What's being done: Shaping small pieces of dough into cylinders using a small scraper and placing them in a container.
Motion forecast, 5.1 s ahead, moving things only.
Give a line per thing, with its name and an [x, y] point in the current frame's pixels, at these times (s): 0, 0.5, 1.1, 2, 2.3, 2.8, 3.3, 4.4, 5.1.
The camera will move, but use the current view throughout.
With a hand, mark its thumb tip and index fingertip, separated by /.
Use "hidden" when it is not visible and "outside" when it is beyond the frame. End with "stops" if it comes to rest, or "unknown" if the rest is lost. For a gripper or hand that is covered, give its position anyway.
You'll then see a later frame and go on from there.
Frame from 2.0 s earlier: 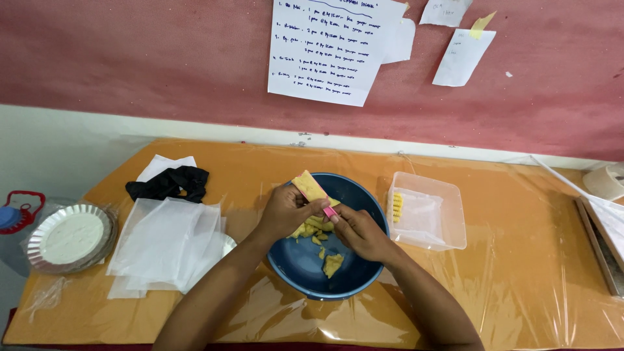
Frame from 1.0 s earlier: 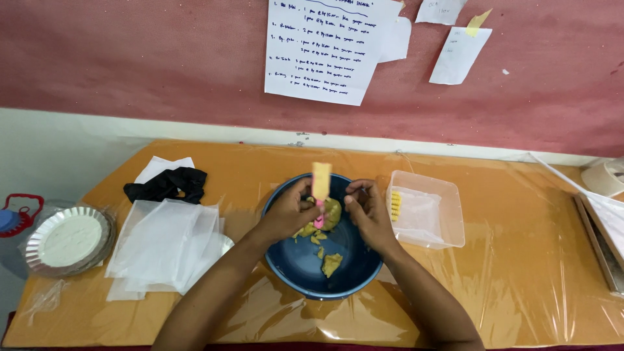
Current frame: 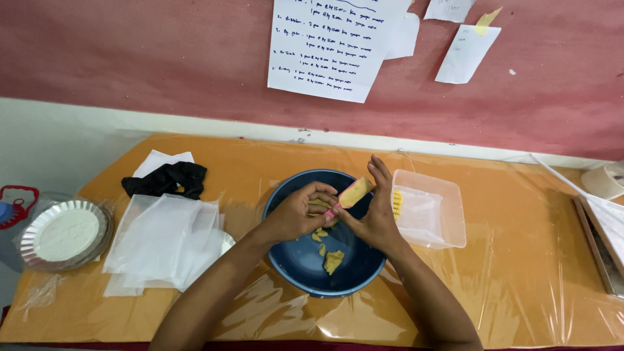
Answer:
right hand: [334, 208]/[368, 163] [335, 205]/[366, 163] [334, 207]/[373, 160] [332, 210]/[374, 160] [334, 206]/[376, 158] [339, 202]/[382, 161] [345, 203]/[379, 161] [353, 197]/[398, 151] [343, 213]/[378, 156]

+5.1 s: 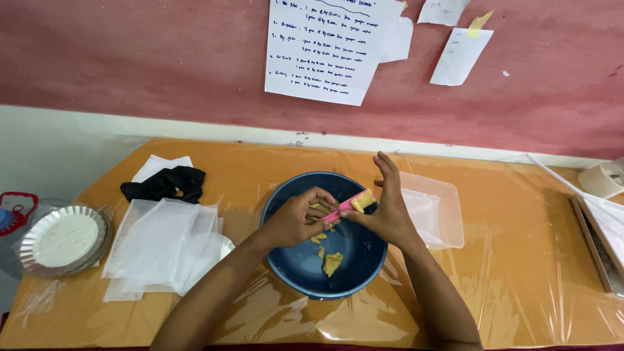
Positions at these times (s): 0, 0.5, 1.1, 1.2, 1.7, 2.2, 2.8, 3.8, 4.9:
pink plastic scraper: [346, 207] [344, 203] [345, 200] [345, 199] stops
thin yellow dough piece: [363, 200] [364, 195] [366, 184] [366, 184] [369, 183] [429, 156] [397, 217] hidden hidden
right hand: [341, 215]/[374, 157] [349, 205]/[382, 154] [364, 191]/[375, 190] [366, 189]/[373, 186] [363, 188]/[373, 182] [432, 157]/[431, 149] [399, 223]/[398, 217] [398, 230]/[401, 220] [398, 226]/[402, 221]

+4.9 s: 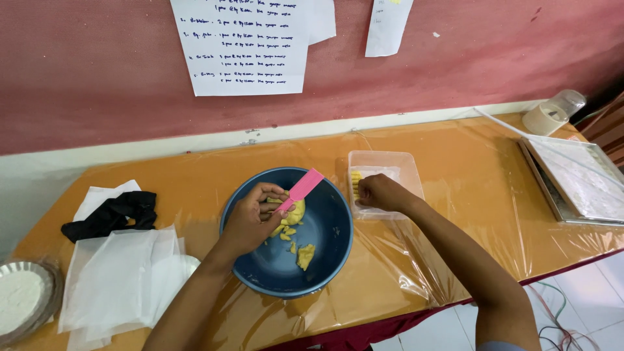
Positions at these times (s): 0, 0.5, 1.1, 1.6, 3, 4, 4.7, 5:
pink plastic scraper: [301, 188] [301, 189] [300, 188] [300, 188] [261, 171] [241, 183] [237, 185] [243, 188]
small yellow dough lump: [305, 255] [305, 255] [305, 255] [305, 255] [305, 255] [298, 197] [285, 200] [285, 200]
left hand: [287, 213]/[284, 193] [285, 213]/[283, 193] [283, 213]/[282, 192] [283, 213]/[282, 193] [268, 199]/[265, 176] [268, 194]/[261, 197] [275, 197]/[251, 205] [280, 205]/[253, 207]
right hand: [362, 204]/[365, 198] [369, 204]/[372, 202] [355, 190]/[364, 213] [355, 188]/[361, 209] [278, 237]/[276, 224] [292, 209]/[291, 184] [287, 215]/[287, 190] [290, 209]/[287, 193]

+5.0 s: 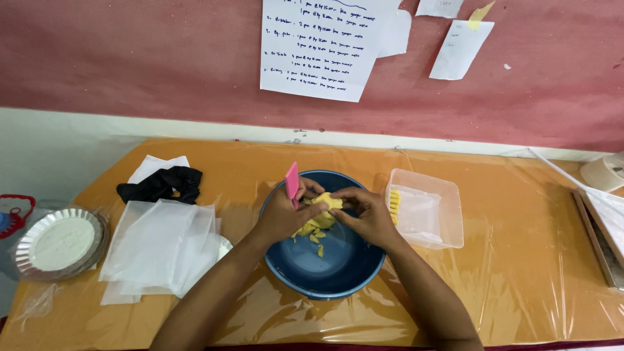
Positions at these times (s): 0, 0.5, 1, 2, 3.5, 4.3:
pink plastic scraper: [293, 182] [299, 190] [296, 186] [303, 184] [335, 206] [338, 206]
small yellow dough lump: [329, 202] [330, 206] [332, 206] [345, 185] [340, 206] [342, 206]
left hand: [324, 205]/[298, 202] [329, 214]/[303, 210] [327, 212]/[304, 208] [330, 212]/[305, 210] [329, 226]/[349, 230] [340, 219]/[324, 241]
right hand: [332, 212]/[331, 195] [331, 212]/[333, 202] [334, 211]/[339, 205] [351, 191]/[353, 183] [338, 208]/[334, 196] [339, 211]/[337, 189]

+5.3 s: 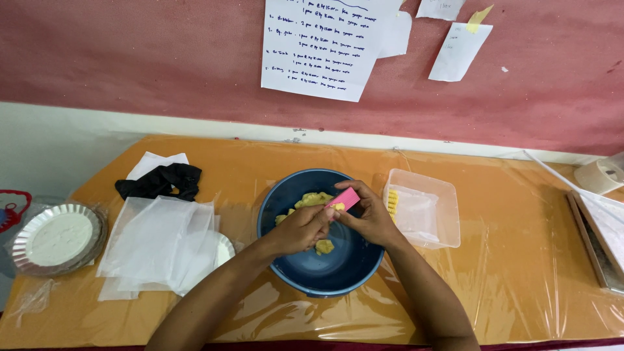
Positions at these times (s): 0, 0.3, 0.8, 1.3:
left hand: [333, 204]/[334, 230] [332, 204]/[328, 230] [331, 204]/[329, 231] [335, 225]/[336, 214]
right hand: [334, 214]/[337, 185] [335, 213]/[339, 181] [336, 210]/[340, 201] [340, 201]/[343, 201]

